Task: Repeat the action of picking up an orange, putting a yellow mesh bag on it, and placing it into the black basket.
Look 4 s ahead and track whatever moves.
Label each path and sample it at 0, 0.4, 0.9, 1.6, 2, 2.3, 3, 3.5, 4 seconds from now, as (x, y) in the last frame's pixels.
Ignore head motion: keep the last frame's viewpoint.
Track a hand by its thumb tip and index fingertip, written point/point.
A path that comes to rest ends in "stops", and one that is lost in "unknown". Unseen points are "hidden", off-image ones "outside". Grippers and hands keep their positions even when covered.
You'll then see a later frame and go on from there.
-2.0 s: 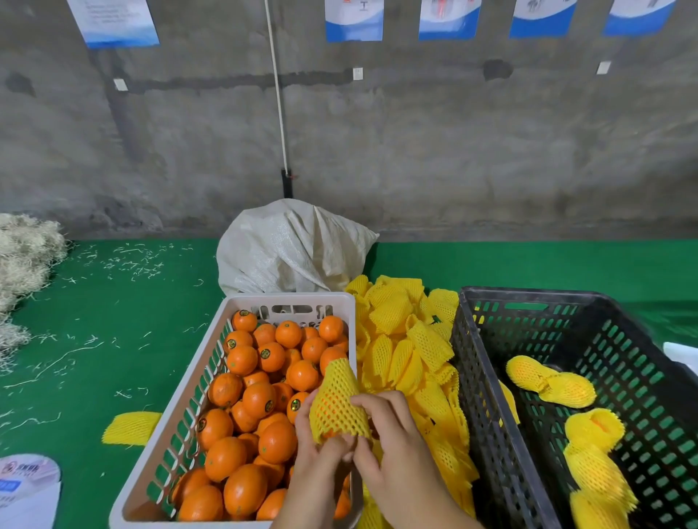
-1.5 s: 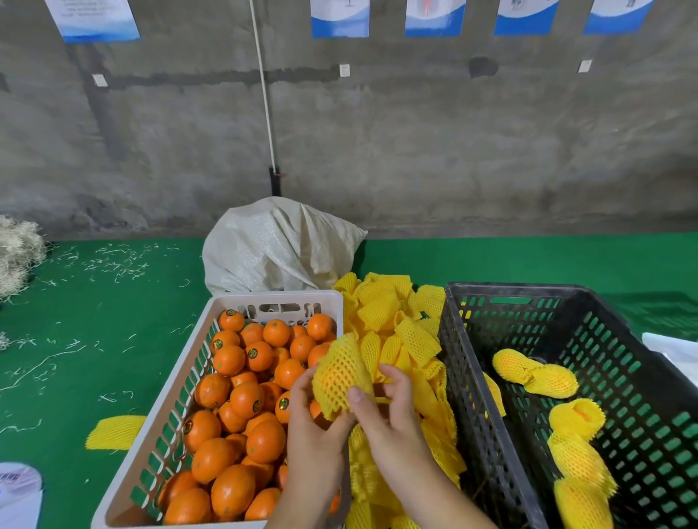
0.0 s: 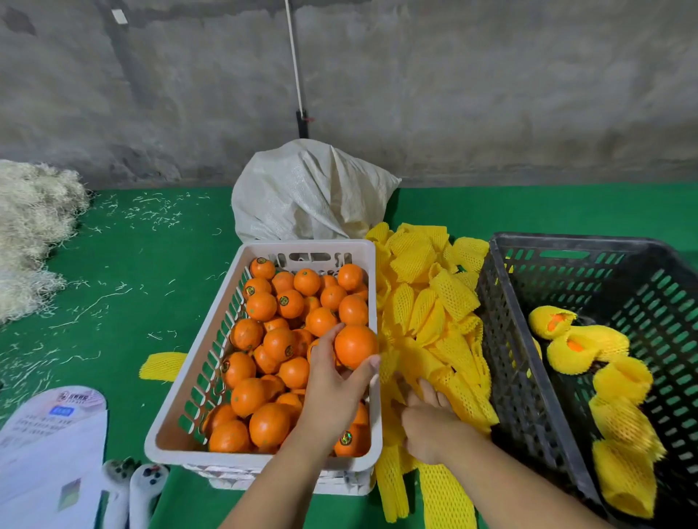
orange: (356, 346) (363, 351) (405, 363) (355, 348) (384, 366) (365, 347) (409, 346) (599, 338) hidden
yellow mesh sleeve: hidden (412, 377) (421, 316) (382, 341) (388, 358) (372, 348) (411, 342) (599, 333) hidden
left hand: (376, 358)/(345, 322) (385, 366)/(349, 330) (418, 383)/(406, 336) (369, 339)/(342, 312) (402, 362)/(380, 328) (375, 346)/(349, 325) (406, 366)/(384, 314) (340, 373)/(330, 343) (334, 402)/(327, 372)
right hand: (408, 432)/(393, 402) (405, 416)/(393, 390) (427, 332)/(444, 310) (394, 365)/(388, 354) (421, 350)/(406, 335) (401, 372)/(387, 355) (409, 346)/(424, 308) (576, 327)/(619, 321) (437, 396)/(438, 375)

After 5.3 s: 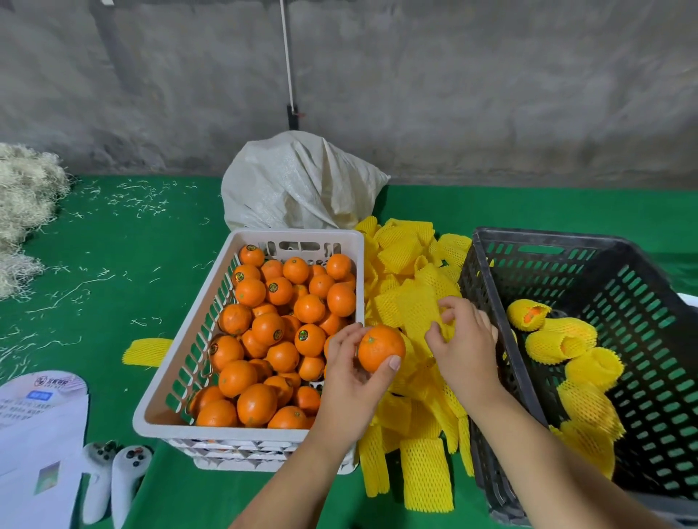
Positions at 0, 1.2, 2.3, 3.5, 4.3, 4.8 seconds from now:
orange: (381, 349) (371, 360) (356, 343) (479, 309) hidden hidden
yellow mesh sleeve: (423, 313) (399, 327) (361, 328) (477, 306) (552, 403) (552, 403)
orange: (257, 405) (257, 405) (257, 405) (257, 405) (261, 402) (341, 347)
left hand: (397, 355)/(373, 324) (361, 358)/(374, 348) (378, 355)/(348, 338) (355, 348)/(350, 323) (272, 404)/(280, 381) (343, 341)/(337, 327)
right hand: (433, 326)/(438, 307) (390, 342)/(383, 338) (379, 352)/(365, 344) (464, 299)/(482, 288) (402, 444)/(403, 396) (417, 398)/(421, 395)

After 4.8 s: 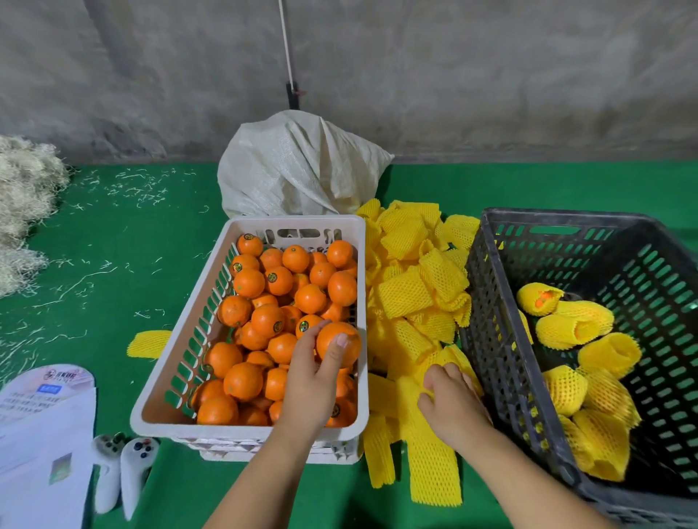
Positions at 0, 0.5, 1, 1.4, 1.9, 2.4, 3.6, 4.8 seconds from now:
orange: (338, 344) (376, 391) (357, 423) (350, 442) (374, 490) (368, 467) (344, 422) (406, 396)
yellow mesh sleeve: (423, 398) (412, 351) (380, 387) (379, 383) (430, 353) (388, 356) (361, 358) (397, 361)
left hand: (341, 336)/(336, 320) (349, 352)/(371, 342) (339, 360)/(360, 364) (387, 392)/(372, 363) (342, 391)/(365, 367) (335, 370)/(361, 357) (379, 391)/(345, 358) (418, 398)/(361, 329)
right hand: (422, 390)/(426, 387) (436, 344)/(417, 344) (385, 418)/(389, 378) (377, 448)/(383, 383) (431, 373)/(444, 377) (401, 382)/(407, 382) (395, 395)/(386, 382) (376, 392)/(410, 326)

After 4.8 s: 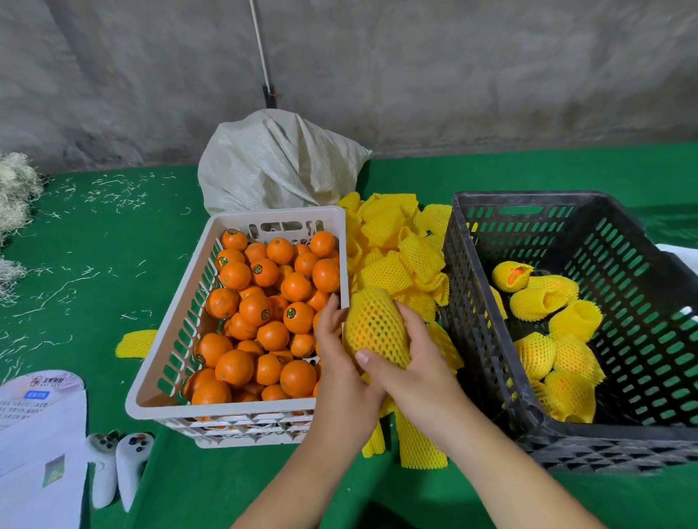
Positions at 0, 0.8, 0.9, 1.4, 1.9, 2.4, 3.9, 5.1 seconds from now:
yellow mesh sleeve: (376, 327) (521, 323) stops
orange: (298, 377) (301, 372) (301, 366) (342, 327) (331, 322) (337, 337) (333, 333) (340, 309)
yellow mesh sleeve: hidden hidden hidden (428, 345) (363, 331) (384, 335) (365, 306) (347, 296)
left hand: (397, 359)/(341, 298) (293, 379)/(299, 357) (293, 376)/(300, 345) (366, 339)/(333, 306) (332, 309)/(352, 317) (328, 315)/(355, 320) (349, 325)/(340, 314) (363, 324)/(328, 298)
right hand: (357, 352)/(387, 295) (434, 338)/(447, 288) (419, 346)/(423, 313) (417, 366)/(418, 353) (362, 367)/(371, 299) (385, 342)/(382, 300) (370, 323)/(374, 321) (387, 320)/(372, 308)

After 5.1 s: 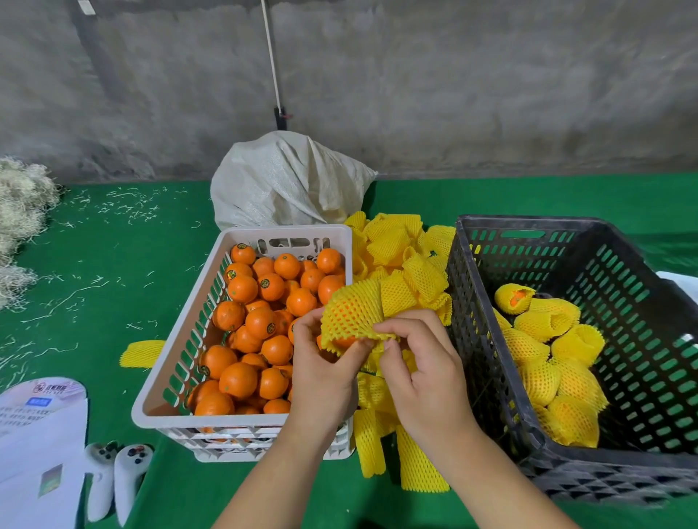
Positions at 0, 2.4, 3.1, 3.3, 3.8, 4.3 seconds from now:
orange: hidden (309, 393) (329, 335) (353, 340) (361, 347) (367, 366)
yellow mesh sleeve: hidden (381, 335) (372, 341) (376, 341) (387, 342) (398, 326)
left hand: (369, 340)/(335, 313) (312, 392)/(308, 389) (336, 333)/(332, 317) (349, 333)/(358, 329) (356, 324)/(368, 321) (365, 343)/(376, 333)
right hand: (392, 337)/(378, 324) (386, 346)/(382, 328) (387, 343)/(382, 333) (376, 335)/(378, 304) (386, 336)/(382, 340) (406, 331)/(406, 327)

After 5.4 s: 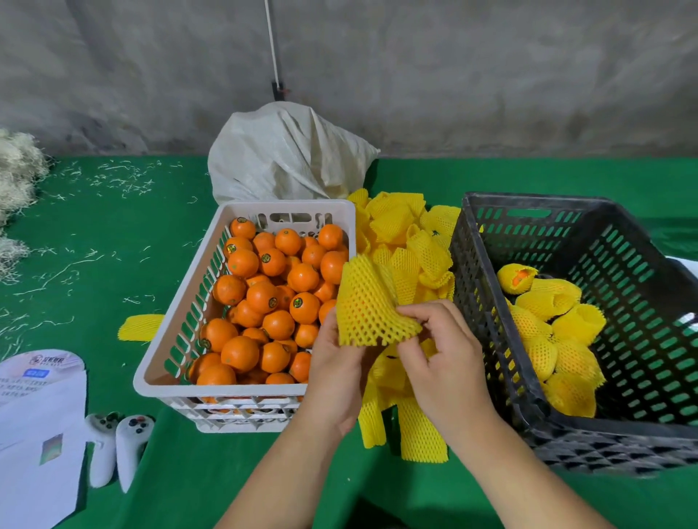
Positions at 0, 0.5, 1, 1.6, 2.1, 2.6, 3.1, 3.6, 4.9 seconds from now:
orange: (366, 320) (369, 302) (546, 284) hidden hidden hidden hidden hidden hidden
yellow mesh sleeve: (369, 305) (367, 265) (540, 266) stops
orange: hidden hidden hidden (269, 344) (328, 307) (351, 316) (356, 319) (376, 343) (349, 320)
yellow mesh sleeve: hidden hidden hidden hidden (398, 350) (370, 315) (378, 299) (396, 306) (363, 297)
left hand: (385, 322)/(373, 297) (387, 310)/(367, 298) (302, 357)/(297, 338) (273, 362)/(289, 339) (350, 305)/(335, 291) (352, 296)/(358, 293) (350, 297)/(361, 294) (377, 315)/(392, 319) (371, 324)/(353, 303)
right hand: (410, 333)/(401, 308) (395, 310)/(398, 288) (552, 263)/(544, 271) (384, 372)/(377, 357) (400, 333)/(403, 315) (364, 344)/(371, 289) (380, 320)/(383, 302) (389, 321)/(387, 316) (379, 331)/(375, 307)

